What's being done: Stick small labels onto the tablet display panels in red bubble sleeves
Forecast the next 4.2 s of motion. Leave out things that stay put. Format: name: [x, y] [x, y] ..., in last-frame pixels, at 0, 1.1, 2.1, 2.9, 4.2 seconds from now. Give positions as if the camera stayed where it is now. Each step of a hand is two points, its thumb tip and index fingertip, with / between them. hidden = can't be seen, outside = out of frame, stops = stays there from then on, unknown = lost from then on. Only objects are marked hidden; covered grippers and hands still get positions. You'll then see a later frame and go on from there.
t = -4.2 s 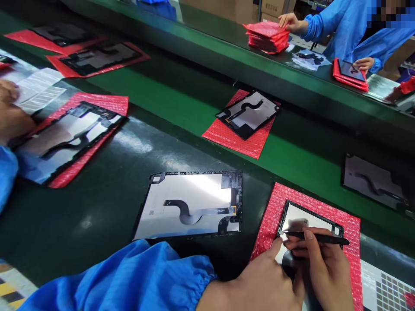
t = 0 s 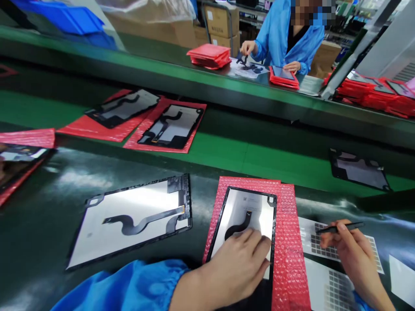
black tweezers: [340, 227] [298, 224] [366, 299] [367, 283] [249, 204]
left hand: [266, 263]/[268, 252] [267, 266]/[273, 238] [264, 258]/[272, 231] [253, 280]/[250, 258] [250, 269]/[251, 243]
right hand: [335, 224]/[329, 225] [289, 221]/[288, 227] [357, 292]/[348, 291] [367, 275]/[356, 278] [237, 200]/[242, 209]

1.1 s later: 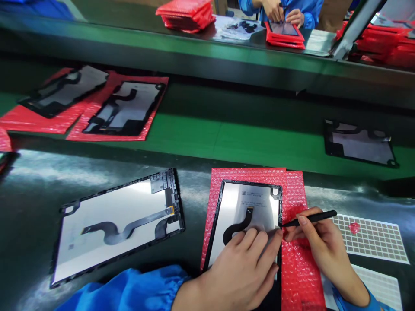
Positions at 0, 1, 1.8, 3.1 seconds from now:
black tweezers: [310, 219] [390, 295] [394, 281] [249, 200]
left hand: [275, 266]/[280, 234] [271, 257]/[279, 227] [260, 284]/[256, 258] [257, 267]/[256, 239]
right hand: [299, 217]/[297, 221] [380, 288]/[367, 284] [394, 272]/[379, 273] [234, 197]/[242, 204]

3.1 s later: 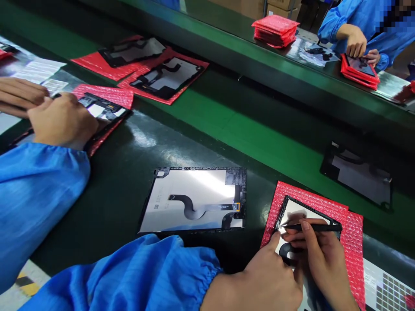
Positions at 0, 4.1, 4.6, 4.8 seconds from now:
black tweezers: [313, 227] outside outside [408, 293]
tablet display panel with ribbon cable: [357, 175] hidden [301, 262] [302, 262]
right hand: [302, 220]/[296, 225] outside/[403, 291] [414, 296]/[392, 286] outside/[388, 285]

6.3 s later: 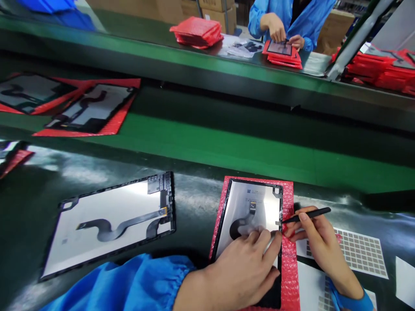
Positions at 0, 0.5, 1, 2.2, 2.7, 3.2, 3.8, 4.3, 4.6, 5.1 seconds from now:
black tweezers: [307, 215] [306, 215] [326, 220] [364, 298] [256, 200] [256, 198] [256, 198] [256, 198] [256, 197] [292, 222]
left hand: [274, 273]/[279, 235] [273, 274]/[278, 232] [272, 268]/[276, 224] [215, 249]/[225, 235] [218, 249]/[226, 225] [222, 240]/[228, 218] [222, 239]/[231, 213] [222, 240]/[231, 214] [221, 235]/[231, 209] [217, 221]/[221, 225]
right hand: [301, 212]/[296, 215] [300, 212]/[295, 214] [321, 219]/[314, 219] [360, 295]/[348, 298] [245, 197]/[248, 203] [245, 194]/[248, 199] [245, 194]/[248, 197] [243, 194]/[247, 198] [242, 193]/[246, 197] [292, 217]/[287, 216]

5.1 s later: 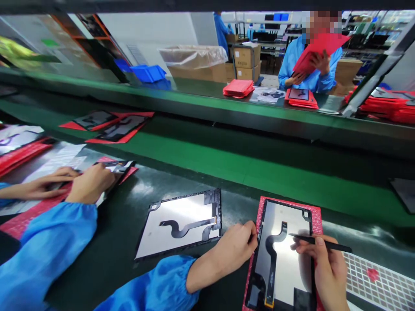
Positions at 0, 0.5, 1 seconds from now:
left hand: [251, 236]/[254, 240] [248, 236]/[253, 236] [259, 242]/[251, 241]

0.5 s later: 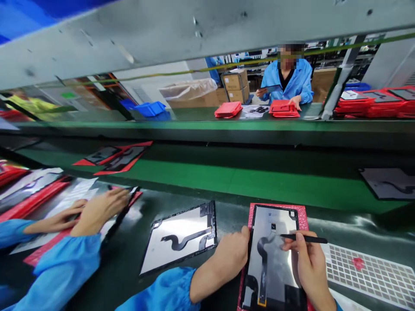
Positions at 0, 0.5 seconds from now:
left hand: [242, 243]/[247, 243] [250, 246]/[244, 247]

